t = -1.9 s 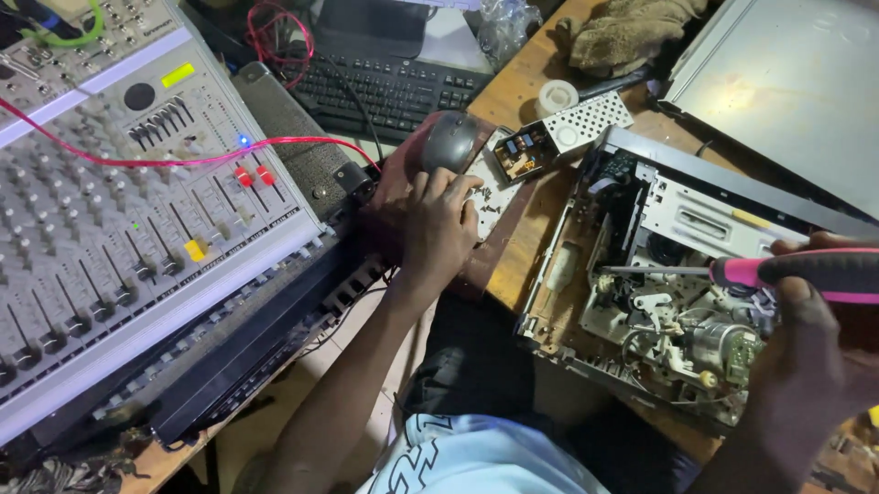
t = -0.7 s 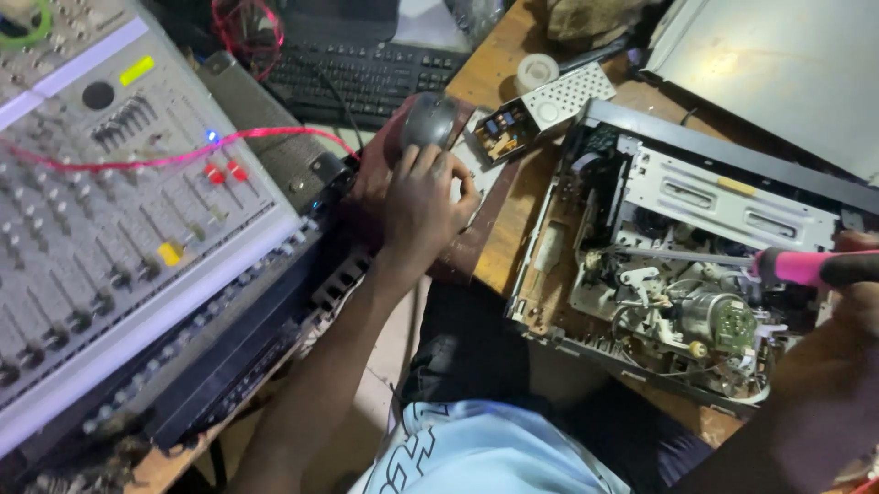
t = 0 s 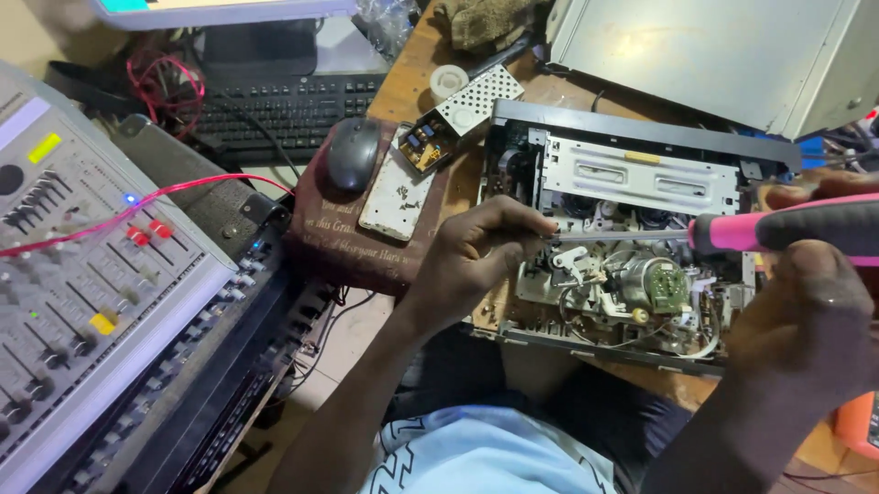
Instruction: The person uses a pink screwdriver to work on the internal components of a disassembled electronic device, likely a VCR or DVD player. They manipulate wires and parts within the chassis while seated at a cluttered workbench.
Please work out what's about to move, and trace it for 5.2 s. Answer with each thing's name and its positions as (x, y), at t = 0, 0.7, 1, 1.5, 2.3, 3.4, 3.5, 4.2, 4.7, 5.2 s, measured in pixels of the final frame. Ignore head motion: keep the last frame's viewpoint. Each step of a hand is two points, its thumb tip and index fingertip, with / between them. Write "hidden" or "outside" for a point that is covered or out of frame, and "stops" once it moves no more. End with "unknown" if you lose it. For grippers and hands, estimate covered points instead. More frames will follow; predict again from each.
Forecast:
pink and black screwdriver: (742, 232) (757, 234) (762, 229) (723, 174) (685, 163) (579, 170) (571, 172) (547, 179) (553, 203) (551, 205)
small metal screw: (552, 236) (572, 244) (571, 246) (519, 224) (510, 214) (488, 232) (486, 235) (479, 236) hidden hidden
left hand: (532, 247)/(549, 229) (554, 258)/(567, 238) (544, 262)/(559, 238) (509, 237)/(510, 220) (487, 233)/(504, 215) (481, 239)/(495, 209) (487, 247)/(494, 216) (503, 242)/(514, 227) (497, 248)/(513, 214) (520, 247)/(516, 215)
right hand: (791, 263)/(821, 206) (838, 233)/outside (851, 226)/(849, 216) (802, 182)/(768, 162) (772, 160)/(760, 133) (578, 174)/(618, 97) (568, 183)/(605, 98) (541, 190)/(567, 113) (516, 204)/(567, 146) (547, 221)/(560, 168)

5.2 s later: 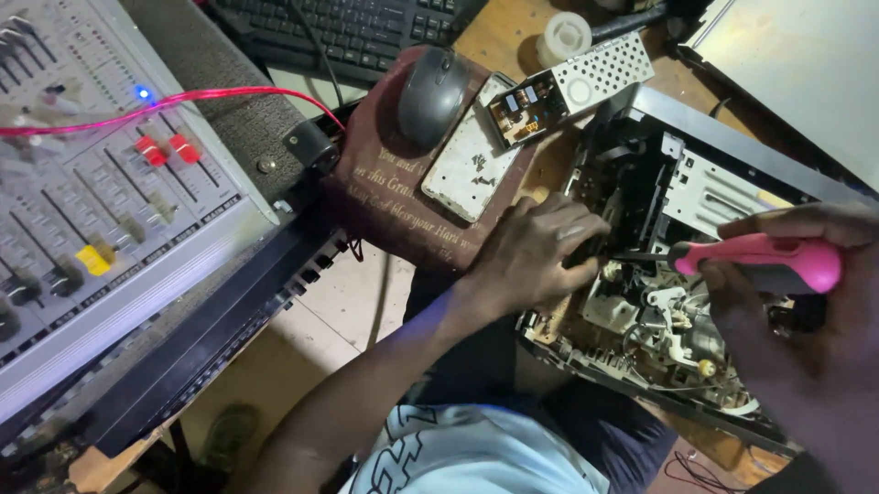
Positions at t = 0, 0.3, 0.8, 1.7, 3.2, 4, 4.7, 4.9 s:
pink and black screwdriver: (724, 261) (718, 264) (734, 264) (728, 251) (754, 253) (800, 289) (786, 290) (775, 259)
left hand: (600, 261)/(607, 224) (595, 258)/(603, 230) (592, 259)/(593, 239) (589, 250)/(586, 250) (589, 260)/(606, 232) (600, 261)/(598, 242) (592, 267)/(601, 249) (593, 260)/(591, 253)
right hand: (708, 277)/(760, 222) (689, 277)/(760, 226) (712, 271)/(776, 231) (699, 256)/(762, 227) (746, 263)/(768, 225) (710, 286)/(732, 273) (780, 304)/(835, 263) (768, 268)/(817, 213)

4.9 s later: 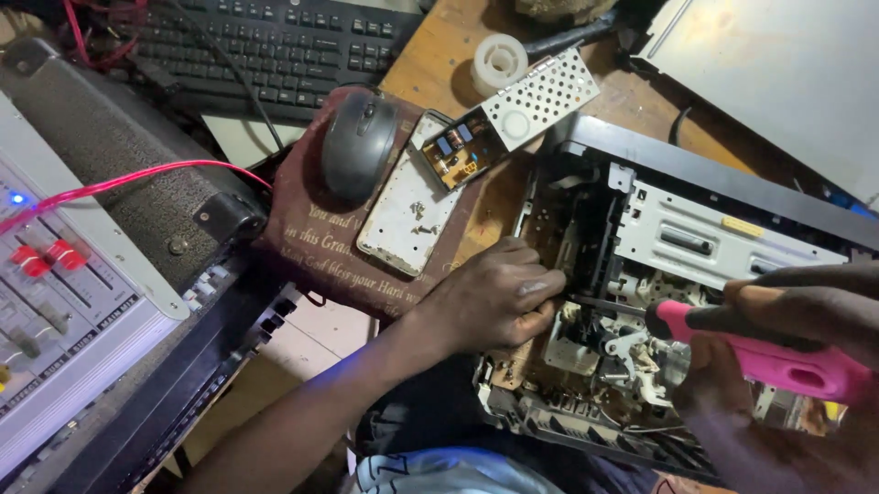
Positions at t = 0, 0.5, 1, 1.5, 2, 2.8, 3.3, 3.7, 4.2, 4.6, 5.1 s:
pink and black screwdriver: (717, 333) (679, 316) (683, 318) (713, 324) (698, 309) (721, 314) (738, 317) (727, 338) (723, 320) (738, 304) (716, 308)
small metal screw: hidden hidden hidden hidden (420, 233) (524, 269) (549, 290) (521, 287) (535, 295) (547, 295) (563, 290)
left hand: (548, 302)/(545, 298) (548, 304)/(548, 297) (552, 304)/(552, 283) (554, 303)/(560, 287) (404, 242)/(411, 222) (499, 283)/(517, 275) (508, 296)/(541, 299) (504, 285)/(522, 272) (519, 295)/(535, 283) (535, 299)/(557, 275) (542, 307)/(545, 270)
right hand: (713, 340)/(757, 284) (654, 337)/(681, 274) (669, 336)/(717, 259) (727, 325)/(751, 285) (725, 331)/(751, 276) unknown

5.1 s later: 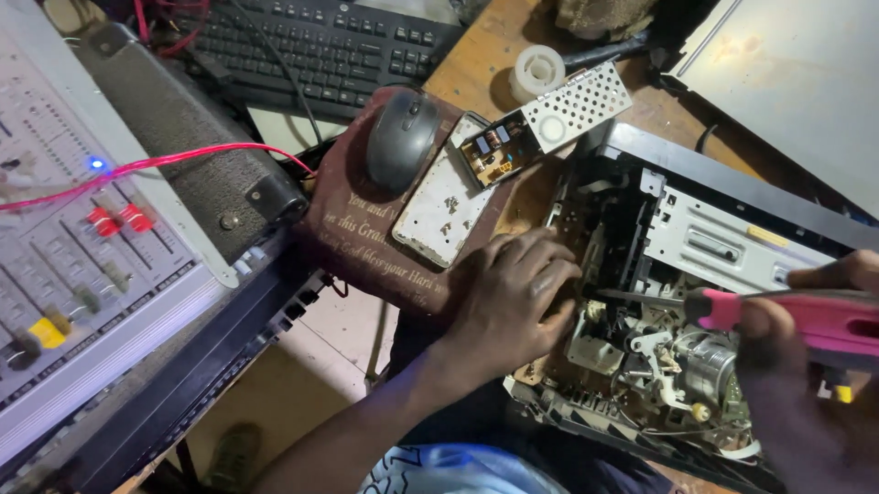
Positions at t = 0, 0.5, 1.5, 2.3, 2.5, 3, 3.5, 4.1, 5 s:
pink and black screwdriver: (744, 313) (730, 316) (689, 347) (718, 332) (713, 324) (708, 304) (706, 307) (711, 304) (700, 316)
left hand: (571, 305)/(576, 268) (574, 298)/(574, 271) (577, 299)/(580, 279) (577, 295)/(582, 277) stops
right hand: (754, 310)/(799, 279) (715, 319)/(794, 264) (670, 350)/(724, 333) (712, 349)/(741, 342) (713, 373)/(742, 317) (684, 332)/(757, 261) (695, 348)/(759, 275) (755, 339)/(725, 260) (741, 361)/(759, 289)

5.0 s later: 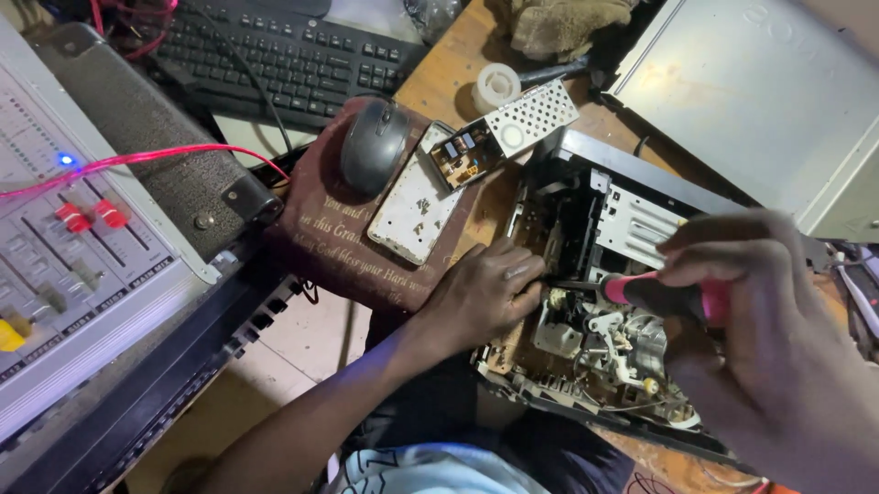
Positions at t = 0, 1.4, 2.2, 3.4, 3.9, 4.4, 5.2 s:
pink and black screwdriver: (643, 292) (680, 282) (650, 278) (667, 291) (671, 278) (675, 275) (691, 282)
left hand: (540, 287)/(540, 276) (632, 297)/(647, 267) (612, 296)/(659, 267) (620, 301)/(644, 280) (625, 299)/(644, 272) (643, 319)/(650, 262) (659, 313)/(656, 287)
right hand: (676, 328)/(685, 265) (661, 286)/(701, 256) (704, 301)/(677, 256) (697, 314)/(691, 258) (688, 285)/(726, 244) (635, 241)/(755, 273) (681, 276)/(733, 251)

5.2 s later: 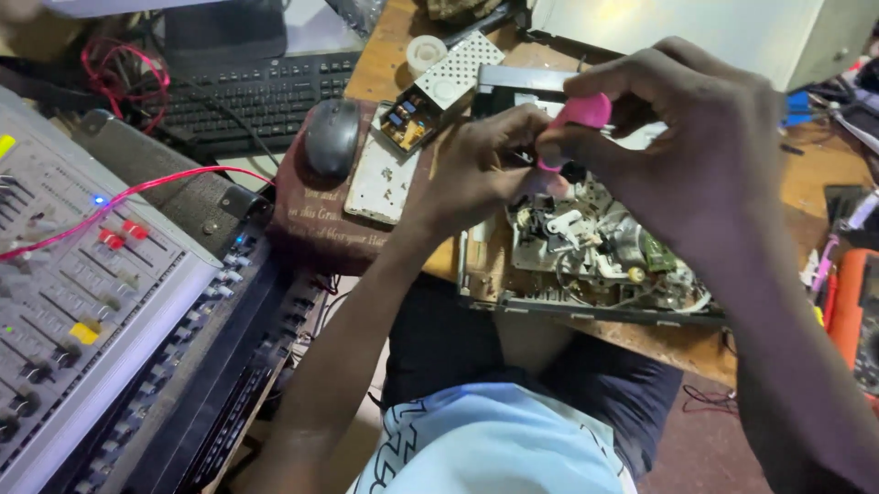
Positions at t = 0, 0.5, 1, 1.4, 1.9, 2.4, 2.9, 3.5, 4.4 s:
pink and black screwdriver: (566, 137) (568, 146) (565, 149) (553, 154) (549, 126) (551, 124) (546, 130) (876, 103) (759, 247)
left hand: (563, 179)/(554, 158) (547, 181)/(565, 157) (537, 182)/(565, 158) (534, 180)/(564, 151) (533, 177)/(540, 179) (552, 189)/(542, 128) (557, 147)/(559, 154) (576, 198)/(548, 115) (549, 188)/(557, 135)
right hand: (546, 130)/(568, 90) (549, 147)/(589, 108) (546, 166)/(598, 110) (550, 151)/(564, 100) (563, 160)/(579, 104) (567, 160)/(580, 96) (543, 165)/(566, 87) outside (710, 202)/(727, 175)

